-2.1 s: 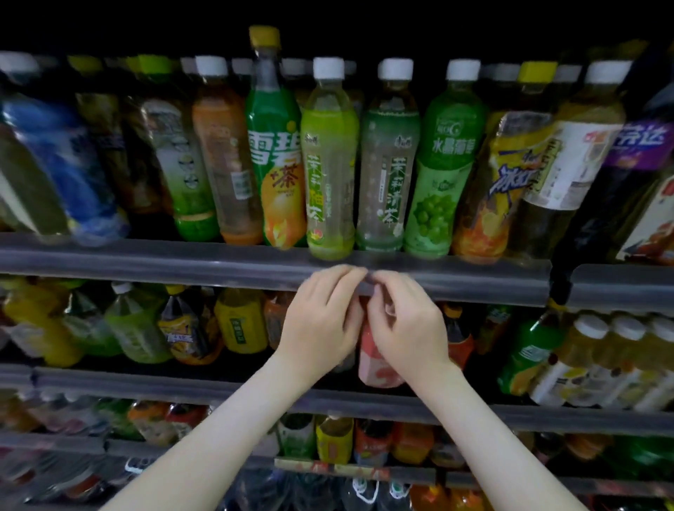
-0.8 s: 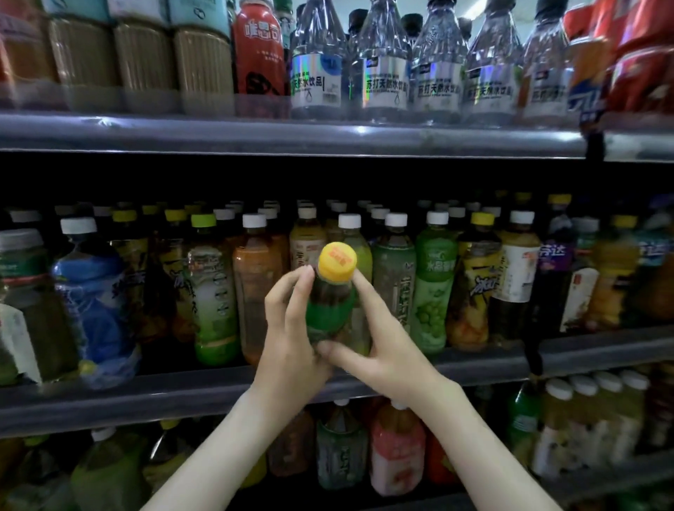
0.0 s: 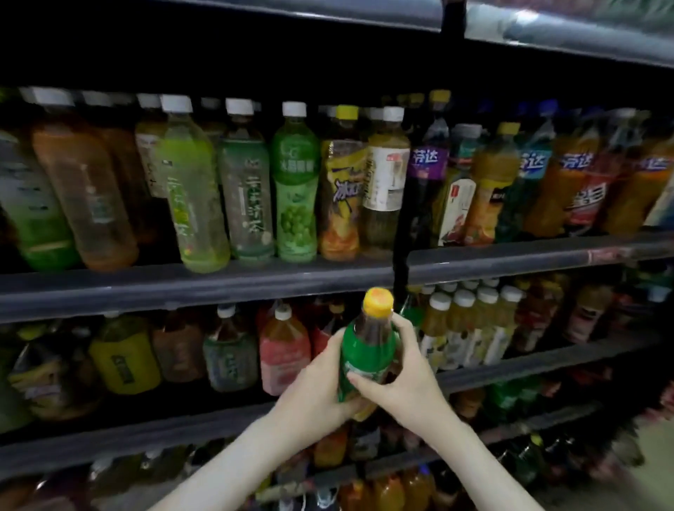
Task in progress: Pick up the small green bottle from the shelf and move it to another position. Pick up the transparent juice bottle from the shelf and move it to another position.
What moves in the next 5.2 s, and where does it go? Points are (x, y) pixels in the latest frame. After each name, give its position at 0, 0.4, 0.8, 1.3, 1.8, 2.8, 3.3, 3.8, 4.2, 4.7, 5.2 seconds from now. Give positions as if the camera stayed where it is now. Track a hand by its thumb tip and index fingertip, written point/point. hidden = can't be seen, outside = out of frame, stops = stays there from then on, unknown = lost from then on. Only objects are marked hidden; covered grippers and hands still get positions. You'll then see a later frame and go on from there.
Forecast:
green Sprite tea bottle with yellow cap: (369, 353) (421, 387) (414, 354) (378, 340) (376, 337) (376, 329) (375, 322) (400, 331) stops
amber tea bottle with white label: (385, 184) (385, 184) (385, 184) (385, 184) (385, 184) (385, 184) (385, 184) (385, 184) (384, 181) (432, 187) (360, 381)
left hand: (378, 396)/(365, 322) (406, 415)/(396, 365) (340, 381)/(349, 335) (355, 348)/(334, 308) (346, 348)/(334, 308) (336, 354)/(342, 312) (345, 343)/(346, 308) (356, 203)/(356, 161) (359, 226)/(356, 170) (433, 228)/(408, 150) (399, 413)/(357, 378)
right hand: (346, 374)/(372, 312) (406, 413)/(418, 358) (398, 368)/(418, 330) (365, 348)/(385, 317) (363, 348)/(389, 319) (380, 352)/(370, 314) (375, 359)/(370, 318) (383, 175)/(401, 122) (370, 176)/(375, 132) (426, 185)/(445, 135) (369, 376)/(392, 284)

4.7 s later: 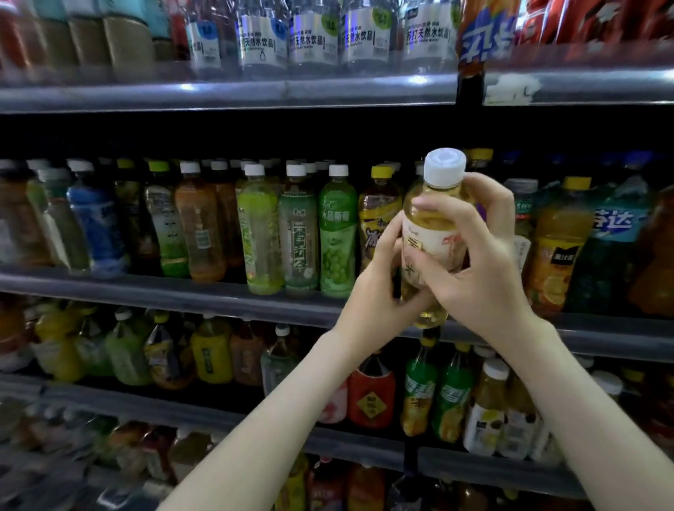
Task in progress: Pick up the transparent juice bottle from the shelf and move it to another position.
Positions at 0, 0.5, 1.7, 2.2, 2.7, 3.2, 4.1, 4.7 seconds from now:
amber tea bottle with white label: (434, 244) (342, 415) (660, 468) (405, 429) outside outside outside outside
left hand: (434, 283)/(406, 211) (365, 458)/(338, 411) outside/(627, 510) (385, 500)/(380, 472) outside outside outside outside
right hand: (411, 243)/(418, 202) (341, 411)/(367, 329) (657, 456)/(640, 426) (390, 422)/(394, 404) outside outside outside outside

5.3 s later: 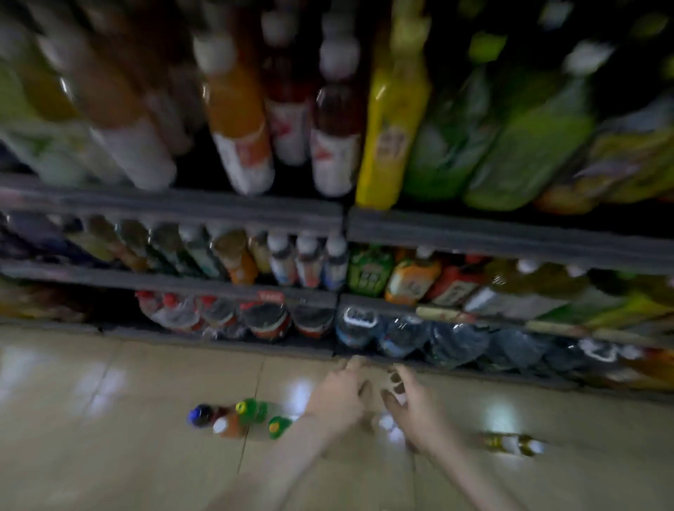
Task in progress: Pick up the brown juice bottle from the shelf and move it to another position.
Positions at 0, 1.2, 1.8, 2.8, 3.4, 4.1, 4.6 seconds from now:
left hand: (367, 381)/(365, 357) outside unknown
right hand: (382, 393)/(384, 371) outside unknown

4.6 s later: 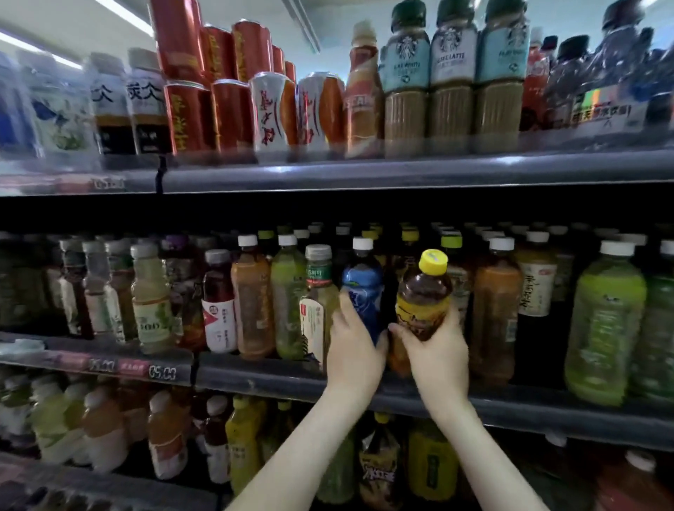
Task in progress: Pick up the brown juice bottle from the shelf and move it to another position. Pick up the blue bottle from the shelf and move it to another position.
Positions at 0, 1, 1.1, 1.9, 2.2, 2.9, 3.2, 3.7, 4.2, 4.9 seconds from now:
brown iced tea bottle with yellow cap and label: (419, 313) (405, 306) stops
blue-label bottle with white cap: (363, 293) (387, 313) (433, 329) outside outside (110, 400) (155, 417) outside outside outside
left hand: (384, 327)/(338, 287) (401, 351)/(355, 290) (428, 378)/(396, 304) outside outside (84, 445)/(116, 385) (148, 478)/(182, 411) outside outside outside/(645, 276)
right hand: (390, 322)/(431, 299) (382, 351)/(416, 285) (398, 369)/(431, 306) outside/(535, 494) outside/(350, 475) (79, 408)/(140, 373) (121, 418)/(194, 353) outside outside outside

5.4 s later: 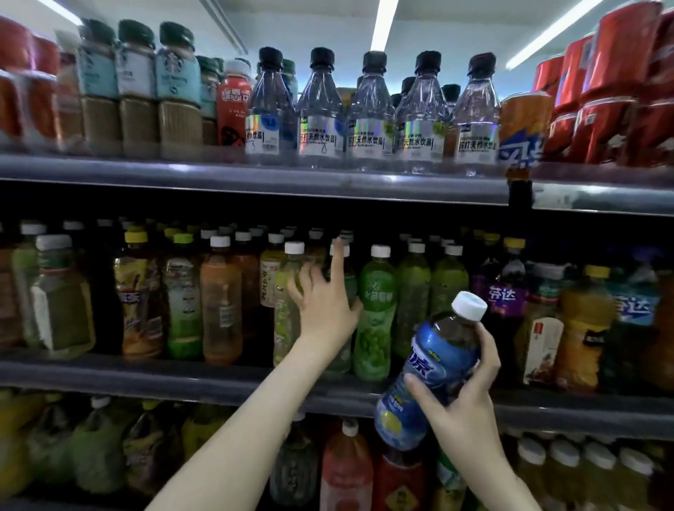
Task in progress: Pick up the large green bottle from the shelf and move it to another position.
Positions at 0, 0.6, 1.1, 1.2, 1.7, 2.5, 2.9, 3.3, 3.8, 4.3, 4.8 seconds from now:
blue-label bottle with white cap: (432, 371) (389, 331) (322, 312) (323, 312) (329, 313) stops
dark green jasmine tea bottle: (340, 306) (277, 332) (152, 309) (139, 309) (131, 308) (162, 304) (248, 325) (265, 335) (267, 342) (192, 336) (139, 321)
light green tea bottle with white cap: (290, 306) (290, 306) (290, 306) (290, 306) (269, 307) (325, 291) (447, 310) (414, 315) stops
left hand: (360, 296)/(328, 236) (298, 339)/(261, 313) (154, 306)/(147, 277) (142, 308)/(138, 279) (147, 306)/(136, 279) (189, 312)/(169, 273) (271, 325)/(251, 288) (284, 320)/(261, 292) (291, 328)/(273, 295) (133, 310)/(121, 284) (146, 304)/(117, 268)
right hand: (408, 384)/(470, 322) (364, 330)/(435, 306) (305, 310)/(344, 265) (305, 307)/(343, 262) (245, 300)/(279, 249) (285, 289)/(351, 259) (420, 299)/(480, 280) (395, 305)/(438, 280) (250, 383)/(281, 322) (181, 355)/(213, 322) (121, 336)/(167, 309)

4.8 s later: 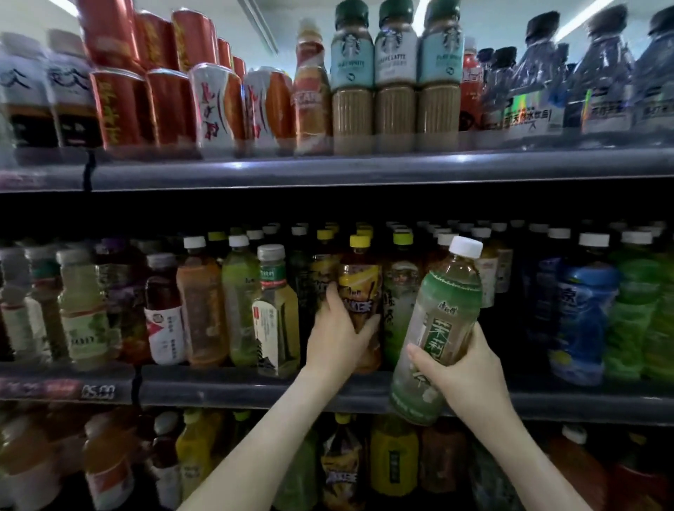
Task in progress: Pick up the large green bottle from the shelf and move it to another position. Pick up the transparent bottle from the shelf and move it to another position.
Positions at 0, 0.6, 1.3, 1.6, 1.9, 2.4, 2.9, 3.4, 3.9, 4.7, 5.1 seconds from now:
dark green jasmine tea bottle: (438, 332) (344, 313) (277, 298) (267, 291) (261, 280) (234, 278) (234, 278) (234, 278) (234, 278) (234, 278) hidden
clear square bottle of pale yellow tea: (275, 312) (264, 316) (159, 344) (154, 347) (139, 363) (122, 380) (275, 343) (348, 331) (412, 321) outside outside
light green tea bottle with white cap: (241, 301) (241, 301) (241, 301) (241, 301) (241, 301) (241, 301) (241, 301) (245, 302) (280, 285) (570, 303) outside
left hand: (375, 313)/(328, 276) (275, 288)/(258, 282) (143, 298)/(143, 303) (137, 301)/(137, 308) (123, 312)/(122, 319) (97, 324)/(101, 319) (239, 282)/(224, 243) (263, 301)/(221, 252) (294, 310)/(252, 267) (604, 309)/(550, 254) outside
right hand: (405, 350)/(433, 317) (313, 346)/(352, 303) (265, 319)/(305, 281) (280, 318)/(287, 262) (255, 296)/(277, 255) (83, 409)/(97, 327) (242, 361)/(264, 303) (318, 345)/(346, 289) (384, 337)/(408, 280) outside outside

